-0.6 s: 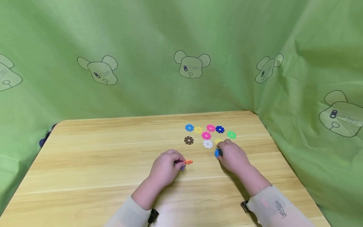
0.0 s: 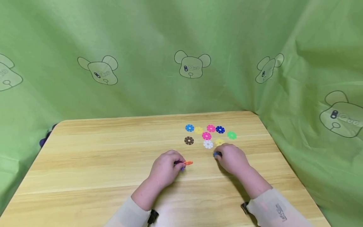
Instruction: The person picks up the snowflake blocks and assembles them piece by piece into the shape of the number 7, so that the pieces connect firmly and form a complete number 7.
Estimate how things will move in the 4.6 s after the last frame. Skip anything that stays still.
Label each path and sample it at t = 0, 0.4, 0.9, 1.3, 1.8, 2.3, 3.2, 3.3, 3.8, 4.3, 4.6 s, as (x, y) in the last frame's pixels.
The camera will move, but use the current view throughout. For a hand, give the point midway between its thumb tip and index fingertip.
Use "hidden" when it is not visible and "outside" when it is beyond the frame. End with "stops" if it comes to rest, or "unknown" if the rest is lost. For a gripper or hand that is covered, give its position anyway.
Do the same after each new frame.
purple, green and orange snowflake block chain: (182, 166) (183, 166) (185, 166) (185, 167) (186, 167) (185, 165) (186, 175) (186, 173) (190, 184) (191, 183) (189, 181)
light blue snowflake block: (217, 154) (208, 160) (202, 164) (201, 164) (199, 164) (198, 161) (195, 157) (195, 157) (193, 163) (190, 163) (187, 160)
left hand: (194, 163) (195, 163) (197, 164) (197, 164) (197, 164) (197, 162) (197, 162) (197, 160) (201, 160) (199, 160) (196, 158)
right hand: (223, 155) (215, 156) (211, 158) (210, 158) (208, 158) (206, 156) (205, 154) (205, 154) (202, 159) (208, 154) (230, 142)

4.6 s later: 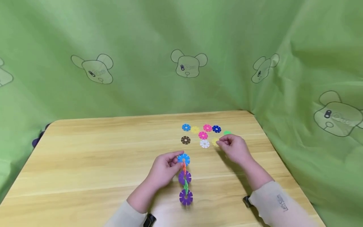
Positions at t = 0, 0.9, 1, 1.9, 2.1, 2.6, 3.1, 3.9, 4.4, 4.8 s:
green snowflake block: (227, 133) (227, 133) (227, 133) (228, 134) (228, 134) (226, 134) (225, 135) (218, 139) (213, 140) (207, 143)
right hand: (226, 142) (238, 133) (238, 132) (237, 133) (236, 133) (236, 133) (235, 132) (229, 136) (225, 139) (220, 142)

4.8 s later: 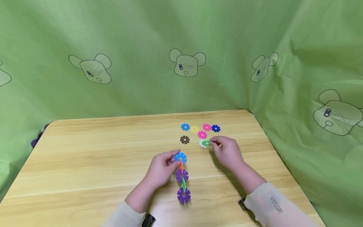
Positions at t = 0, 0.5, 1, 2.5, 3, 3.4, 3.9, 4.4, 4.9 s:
purple, green and orange snowflake block chain: (183, 179) (183, 178) (183, 177) (184, 177) (184, 177) (183, 178) (184, 176) (181, 177) (175, 177)
light blue snowflake block: (180, 158) (180, 158) (180, 157) (181, 157) (181, 157) (181, 157) (181, 156) (179, 158) (172, 159)
green snowflake block: (206, 143) (202, 146) (196, 150) (191, 156) (191, 156) (190, 156) (189, 155) (185, 156) (183, 158)
right hand: (219, 141) (215, 145) (210, 149) (203, 155) (202, 155) (202, 155) (202, 154) (200, 156) (199, 157)

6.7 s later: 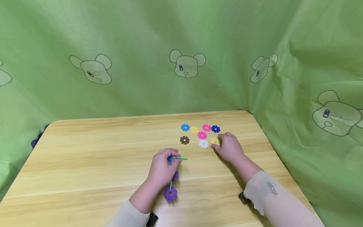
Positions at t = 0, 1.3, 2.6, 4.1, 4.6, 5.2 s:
yellow snowflake block: (215, 142) (215, 142) (203, 147) (192, 157) stops
right hand: (224, 140) (224, 141) (213, 144) (203, 154) stops

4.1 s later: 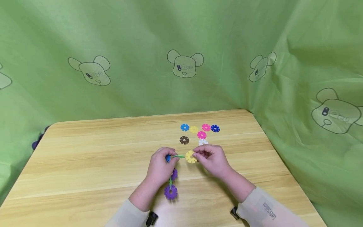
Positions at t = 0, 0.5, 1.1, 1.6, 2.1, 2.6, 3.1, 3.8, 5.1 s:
right hand: (202, 153) (201, 153) (200, 155) (200, 154) (200, 155) (210, 143) (215, 139) (212, 145) (213, 142)

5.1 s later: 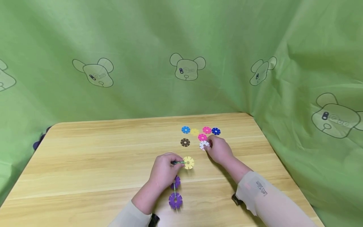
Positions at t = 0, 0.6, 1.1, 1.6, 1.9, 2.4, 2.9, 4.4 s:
purple, green and orange snowflake block chain: (176, 184) (175, 183) (175, 182) (174, 181) (174, 181) (174, 181) (173, 181) (167, 194)
white snowflake block: (204, 146) (203, 147) (199, 150) (197, 153) (196, 155) (195, 156) (194, 157) (188, 158)
right hand: (214, 144) (214, 144) (210, 149) (208, 152) (207, 154) (205, 156) (205, 157) (199, 158)

